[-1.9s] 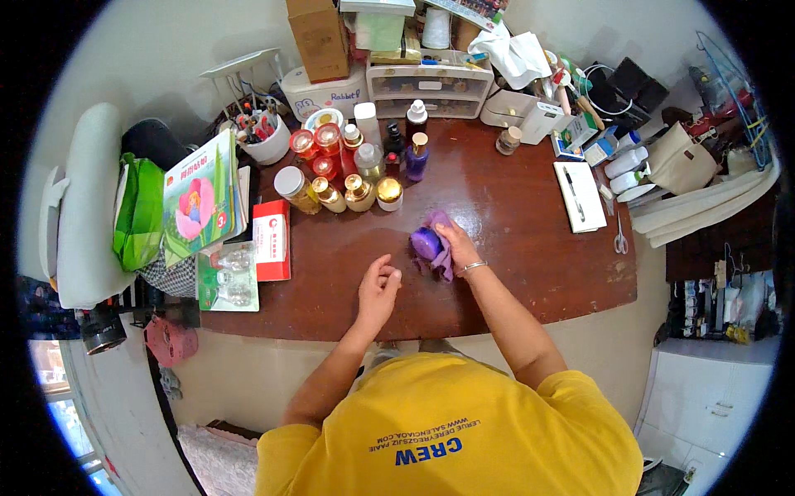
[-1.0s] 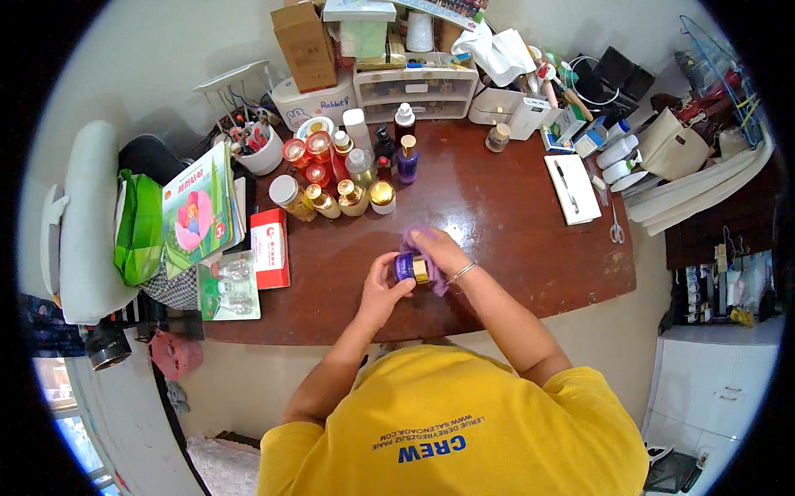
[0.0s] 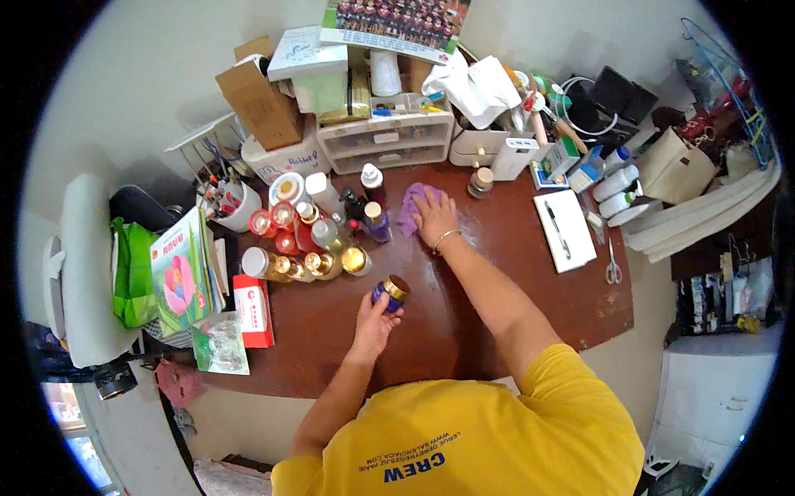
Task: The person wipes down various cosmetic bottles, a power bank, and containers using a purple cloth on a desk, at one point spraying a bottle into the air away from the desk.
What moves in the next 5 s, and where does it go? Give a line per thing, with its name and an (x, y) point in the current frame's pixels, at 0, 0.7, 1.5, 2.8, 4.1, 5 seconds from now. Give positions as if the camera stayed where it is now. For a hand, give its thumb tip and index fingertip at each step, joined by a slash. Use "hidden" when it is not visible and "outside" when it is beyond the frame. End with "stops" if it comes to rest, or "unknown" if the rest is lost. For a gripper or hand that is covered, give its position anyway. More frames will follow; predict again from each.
purple cloth: (416, 206) (422, 189) (440, 312) (388, 312) (400, 280) (384, 269)
squat blue jar with gold lid: (390, 294) (392, 304) (443, 265) (455, 186) stops
tall blue bottle with gold cap: (378, 223) (378, 223) (378, 223) (383, 223) (420, 286) (402, 267)
left hand: (383, 295)/(385, 289) (377, 309)/(382, 301) (417, 258)/(439, 265) (397, 324)/(392, 302) (415, 283)/(409, 242) (400, 259)/(384, 233)
right hand: (414, 218)/(416, 198) (422, 206)/(423, 188) (437, 273)/(444, 241) (379, 242)/(384, 211) (420, 297)/(402, 279) (414, 288)/(414, 269)

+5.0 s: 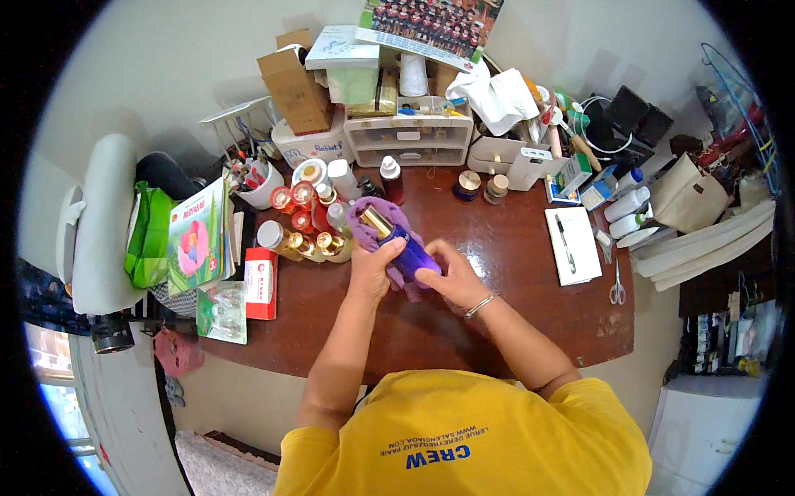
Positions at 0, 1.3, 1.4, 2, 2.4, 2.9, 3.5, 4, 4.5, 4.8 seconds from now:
purple cloth: (388, 246) (387, 282) (392, 281) (406, 276) (409, 287) (420, 281) (380, 286) stops
tall blue bottle with gold cap: (405, 248) (404, 262) (408, 261) (420, 228) (428, 257) (490, 217) (508, 199) (493, 188) stops
left hand: (405, 242)/(393, 218) (401, 259)/(409, 239) (405, 254)/(408, 235) (378, 240)/(400, 233) (393, 251)/(397, 255) (411, 264)/(409, 256) (370, 285)/(367, 276) (371, 295)/(364, 285) (373, 300)/(365, 290) (374, 301)/(366, 292)
right hand: (416, 275)/(419, 258) (401, 300)/(408, 279) (402, 292)/(413, 264) (404, 265)/(405, 227) (413, 277)/(422, 253) (475, 222)/(491, 213) (496, 205)/(511, 196) (480, 200)/(497, 190) (477, 207)/(488, 213) (448, 203)/(455, 190)

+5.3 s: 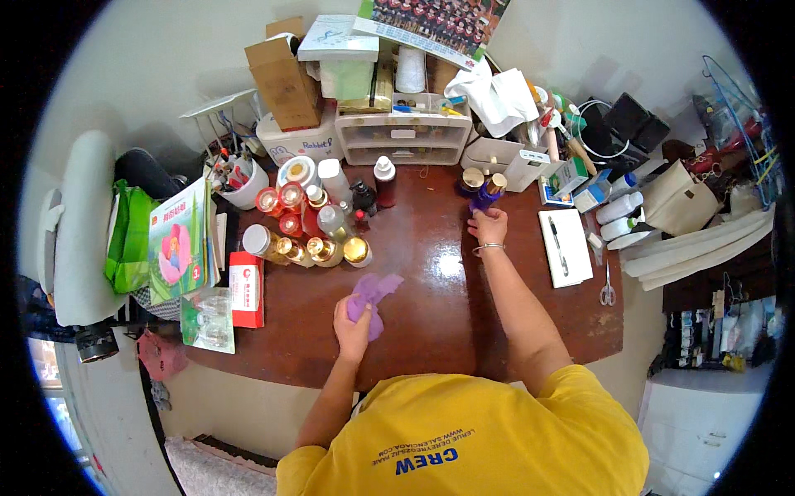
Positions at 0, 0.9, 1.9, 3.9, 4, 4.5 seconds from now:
purple cloth: (371, 300) (370, 312) (375, 277) (402, 300) (400, 293) (401, 307)
dark red bottle with white pump: (385, 182) (417, 226) (426, 266) (424, 266) (425, 262) (459, 188)
left hand: (367, 307)/(357, 297) (371, 320)/(356, 298) (344, 266)/(383, 248) (380, 265)/(392, 261) (387, 264)/(390, 265) (392, 287)/(387, 282)
right hand: (475, 209)/(487, 210) (412, 235)/(407, 217) (432, 254)/(405, 255) (435, 271)/(433, 250) (433, 264)/(436, 243) (450, 183)/(459, 166)

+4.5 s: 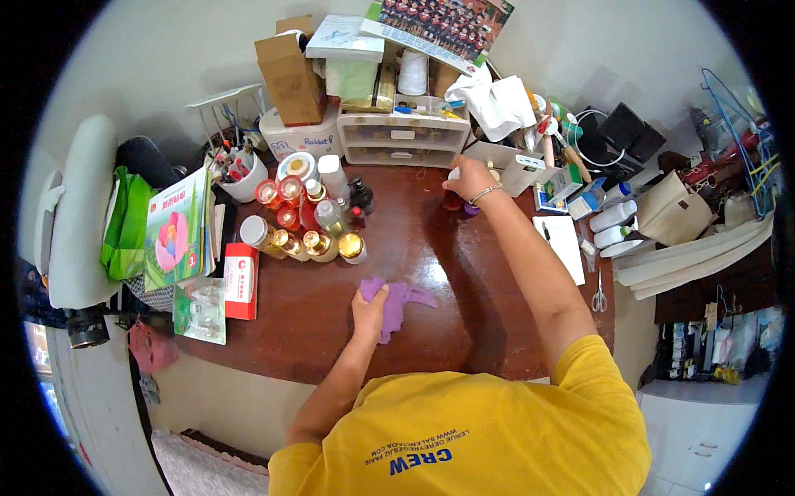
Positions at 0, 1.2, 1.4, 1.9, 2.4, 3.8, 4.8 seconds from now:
purple cloth: (394, 306) (380, 309) (383, 282) (418, 302) (411, 298) (391, 281) (393, 278)
black pump bottle: (360, 195) (389, 198) (398, 246) (407, 250) (413, 255) (405, 255) (409, 265)
left hand: (385, 286)/(381, 281) (371, 299)/(365, 287) (397, 284)/(376, 254) (371, 251)/(400, 249) (383, 257)/(413, 256) (379, 257)/(383, 244) (383, 253)/(376, 227)
right hand: (446, 185)/(456, 169) (391, 185)/(403, 182) (399, 219)/(413, 218) (400, 233)/(416, 236) (401, 239)/(421, 246) (400, 274)/(405, 259) (406, 289)/(403, 263)

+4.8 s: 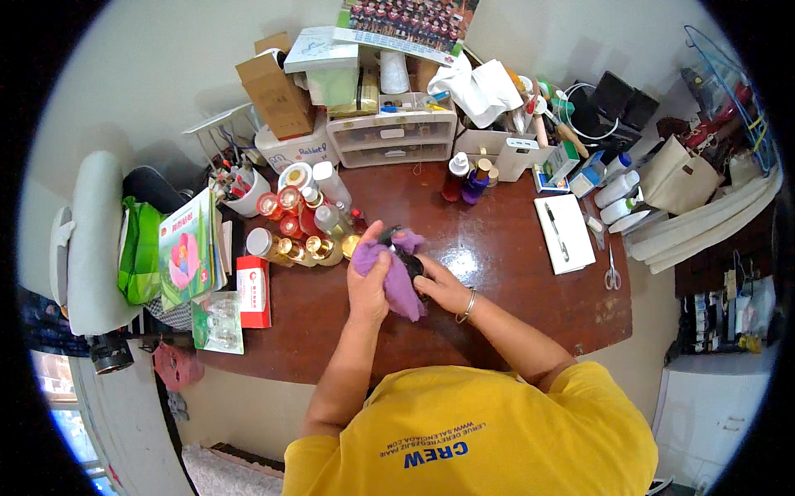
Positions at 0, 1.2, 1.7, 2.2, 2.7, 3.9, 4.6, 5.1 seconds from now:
purple cloth: (394, 273) (413, 287) (430, 298) (399, 296) (355, 309) (381, 303) (397, 299) (388, 296)
black pump bottle: (405, 258) (425, 271) (453, 249) (491, 201) stops
white jar with gold lid: (352, 247) (352, 247) (352, 247) (352, 247) (355, 251) (396, 277) (424, 270) (455, 215)
left hand: (381, 250)/(373, 226) (385, 259)/(400, 245) (415, 278)/(429, 273) (388, 284)/(389, 271) (337, 303)/(333, 288) (367, 271)/(380, 259) (384, 277)/(377, 265) (375, 288)/(359, 272)
right hand: (409, 283)/(406, 258) (415, 291)/(422, 257) (436, 269)/(451, 240) (474, 212)/(498, 195) (361, 269)/(372, 240) (402, 296)/(405, 259) (429, 280)/(438, 251) (452, 226)/(467, 201)

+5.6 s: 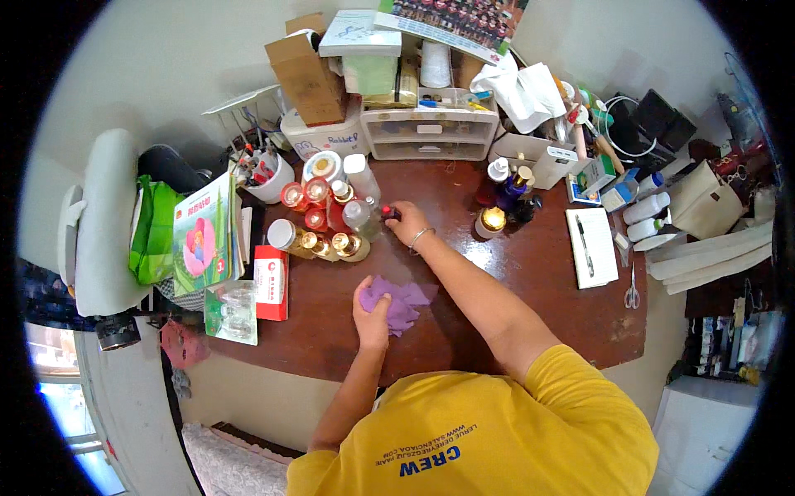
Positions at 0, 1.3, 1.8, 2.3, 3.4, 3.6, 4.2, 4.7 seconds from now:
purple cloth: (397, 304) (419, 274) (425, 292) (431, 295) (417, 294) (384, 280) (408, 301) (404, 297)
small red bottle with red cap: (390, 213) (436, 266) (447, 267) (453, 269) (534, 229) stops
left hand: (386, 296)/(370, 278) (399, 256)/(407, 244) (425, 272)/(420, 253) (412, 275)/(414, 247) (409, 273)/(400, 264) (395, 276)/(375, 259) (428, 325)/(410, 293) (424, 329)/(420, 296)
right hand: (388, 221)/(394, 202) (437, 285)/(436, 266) (451, 270)/(450, 249) (471, 259)/(460, 248) (539, 226)/(544, 219) (542, 233)/(557, 214) (398, 237)/(397, 231) (447, 249)/(448, 246)

